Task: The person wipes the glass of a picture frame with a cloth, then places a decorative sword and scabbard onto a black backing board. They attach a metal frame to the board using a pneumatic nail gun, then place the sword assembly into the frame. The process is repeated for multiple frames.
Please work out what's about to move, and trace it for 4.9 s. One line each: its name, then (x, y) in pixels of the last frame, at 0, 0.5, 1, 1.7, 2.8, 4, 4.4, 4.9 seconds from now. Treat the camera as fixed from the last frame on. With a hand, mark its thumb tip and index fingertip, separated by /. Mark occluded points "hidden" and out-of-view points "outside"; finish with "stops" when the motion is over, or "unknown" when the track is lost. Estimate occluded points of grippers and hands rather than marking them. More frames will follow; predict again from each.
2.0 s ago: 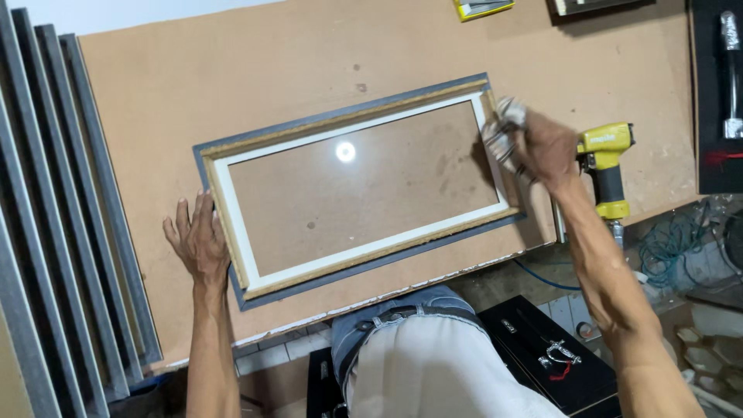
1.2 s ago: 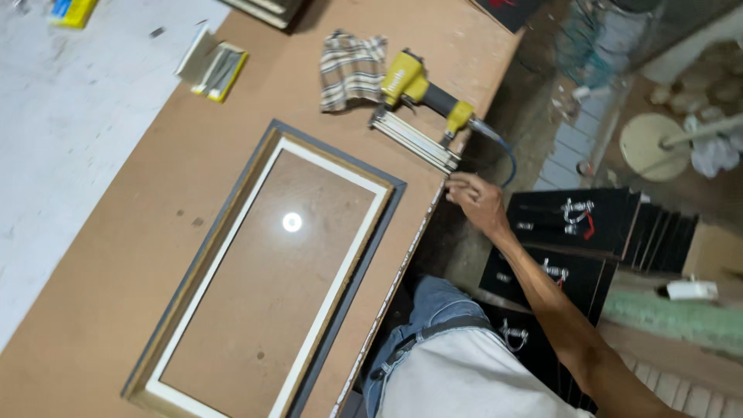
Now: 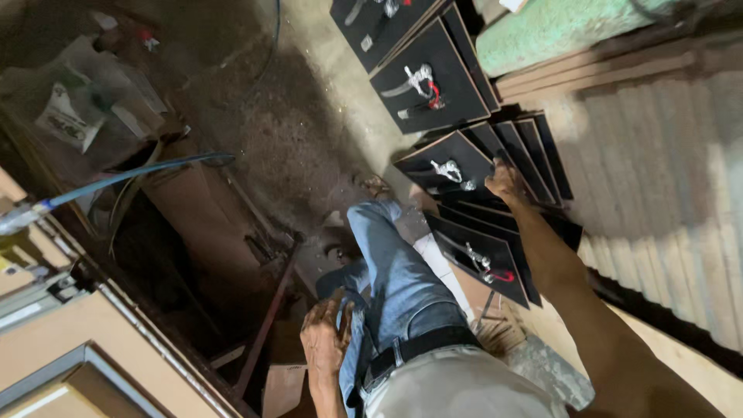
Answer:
black sword board without tassel: (447, 172) (442, 185) (455, 140) (443, 173) (455, 265) (463, 271) stops
black sword board with red tassel: (427, 84) (427, 84) (427, 84) (427, 84) (427, 84) (416, 95) (404, 102) outside
left hand: (348, 304)/(339, 290) (344, 323)/(332, 309) (348, 303)/(336, 281) (342, 333)/(328, 325) (335, 340)/(329, 324) (366, 307)/(357, 299) (359, 295)/(350, 285) (291, 292)/(274, 273)
right hand: (479, 172)/(492, 147) (455, 173)/(461, 163) (550, 166)/(550, 153) (487, 185)/(504, 200) (481, 275)/(485, 273) (441, 79)/(449, 65) (422, 98)/(427, 85) (523, 98)/(523, 48)

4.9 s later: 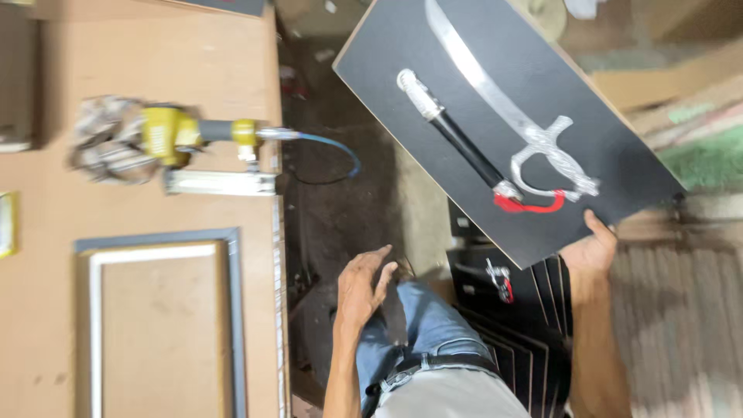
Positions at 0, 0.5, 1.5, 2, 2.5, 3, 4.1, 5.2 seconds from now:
black sword board with red tassel: (505, 128) (126, 343) (124, 312) outside outside outside (120, 416) (136, 411)
left hand: (393, 266)/(386, 249) (265, 282)/(259, 255) outside outside outside outside outside outside
right hand: (584, 215)/(589, 190) (417, 201)/(405, 182) (376, 181)/(376, 179) (209, 116)/(191, 103) (45, 130)/(51, 165) (145, 156)/(129, 168) (195, 215)/(162, 206) (246, 223)/(209, 216)

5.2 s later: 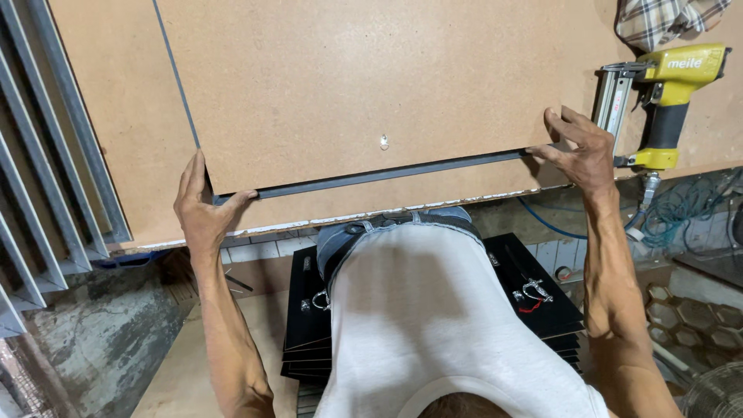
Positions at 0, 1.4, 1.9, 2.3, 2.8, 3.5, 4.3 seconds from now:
black sword board with red tassel: (360, 75) (368, 65) (376, 67) (385, 74) (375, 71) (355, 85) (355, 85)
yellow pneumatic nail gun: (659, 104) (659, 104) (659, 104) (659, 104) (659, 104) (654, 114) (611, 167)
left hand: (258, 195)/(200, 151) (198, 19)/outside outside (244, 0)/outside outside (567, 19)/outside (562, 16)/outside
right hand: (530, 153)/(548, 113) (524, 147)/(540, 109) (530, 149)/(545, 113) (528, 154)/(544, 114) (527, 154)/(547, 114) (652, 129)/(655, 110) (631, 200)/(633, 153)

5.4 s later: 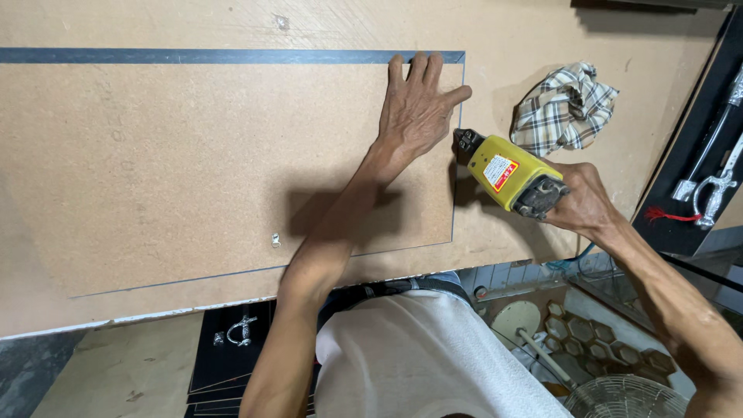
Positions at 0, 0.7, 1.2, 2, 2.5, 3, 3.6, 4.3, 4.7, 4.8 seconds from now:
yellow pneumatic nail gun: (511, 174) (545, 193) (496, 119) (497, 112) (411, 118) (387, 104) (232, 95) (208, 83) (154, 100) (116, 103)
left hand: (442, 98)/(460, 94) (451, 100)/(463, 81) (189, 81)/(155, 54) (147, 86)/(105, 72) (142, 84)/(94, 62) (147, 83)/(97, 60) (152, 85)/(107, 53) (169, 81)/(130, 57) (113, 122)/(17, 75) (84, 158)/(22, 121)
right hand: (525, 205)/(523, 162) (537, 225)/(532, 199) (491, 135)/(492, 120) (487, 134)/(488, 113) (403, 149)/(401, 122) (382, 133)/(381, 115) (231, 135)/(223, 101) (210, 120)/(204, 91) (162, 144)/(149, 107) (135, 155)/(113, 117)

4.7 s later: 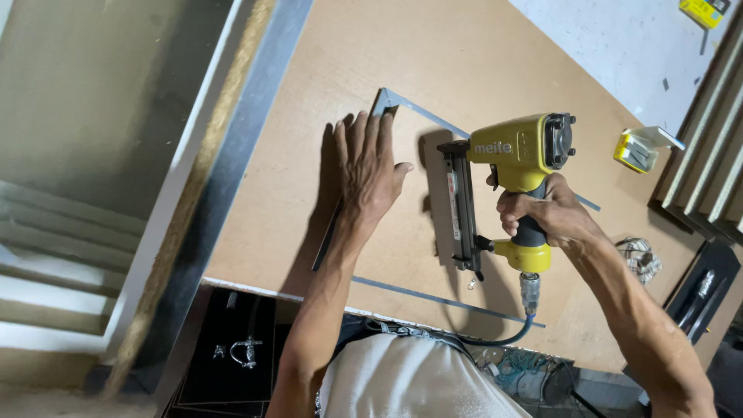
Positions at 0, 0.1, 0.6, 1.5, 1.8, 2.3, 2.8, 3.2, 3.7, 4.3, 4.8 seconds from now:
yellow pneumatic nail gun: (511, 183) (494, 177) (468, 162) (502, 288) (534, 328) (558, 298) (486, 252) (451, 239) (453, 235) (476, 316) (474, 323)
left hand: (414, 165)/(386, 115) (393, 181)/(373, 142) (388, 175)/(379, 149) (385, 170)/(378, 130) (373, 168)/(367, 126) (334, 236)/(320, 208) (367, 242)/(351, 225) (371, 249)/(355, 232) (372, 247)/(360, 230) (377, 272)/(385, 252) (379, 269)/(389, 254)
right hand: (507, 210)/(493, 182) (493, 210)/(475, 179) (468, 193)/(451, 166) (493, 319)/(485, 284) (527, 361)/(523, 333) (549, 323)/(542, 299) (488, 281)/(469, 248) (456, 276)/(433, 237) (457, 273)/(439, 242) (469, 348)/(468, 329) (465, 357)/(458, 324)

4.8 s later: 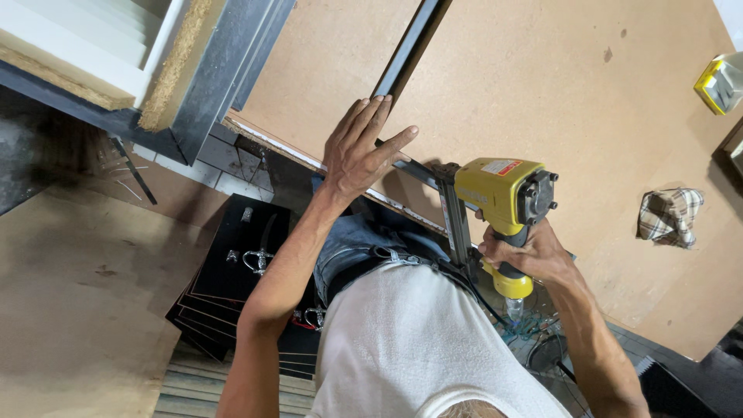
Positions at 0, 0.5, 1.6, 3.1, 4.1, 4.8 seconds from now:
gray picture frame with glass: (522, 122) (522, 122) (522, 122) (522, 122) (542, 140) (540, 138)
black sword board with red tassel: (528, 120) (528, 120) (528, 120) (528, 120) (548, 138) (545, 136)
yellow pneumatic nail gun: (499, 218) (546, 268) (567, 292) (618, 274) (625, 267) (625, 267)
left hand: (404, 156)/(421, 128) (453, 189)/(474, 173) (489, 219)/(506, 194) (526, 235)/(546, 220) (418, 60)/outside (426, 50)/outside
right hand: (484, 252)/(482, 219) (526, 293)/(528, 269) (547, 315)/(549, 296) (615, 275)/(611, 265) (558, 234)/(573, 228) (574, 209)/(596, 210)

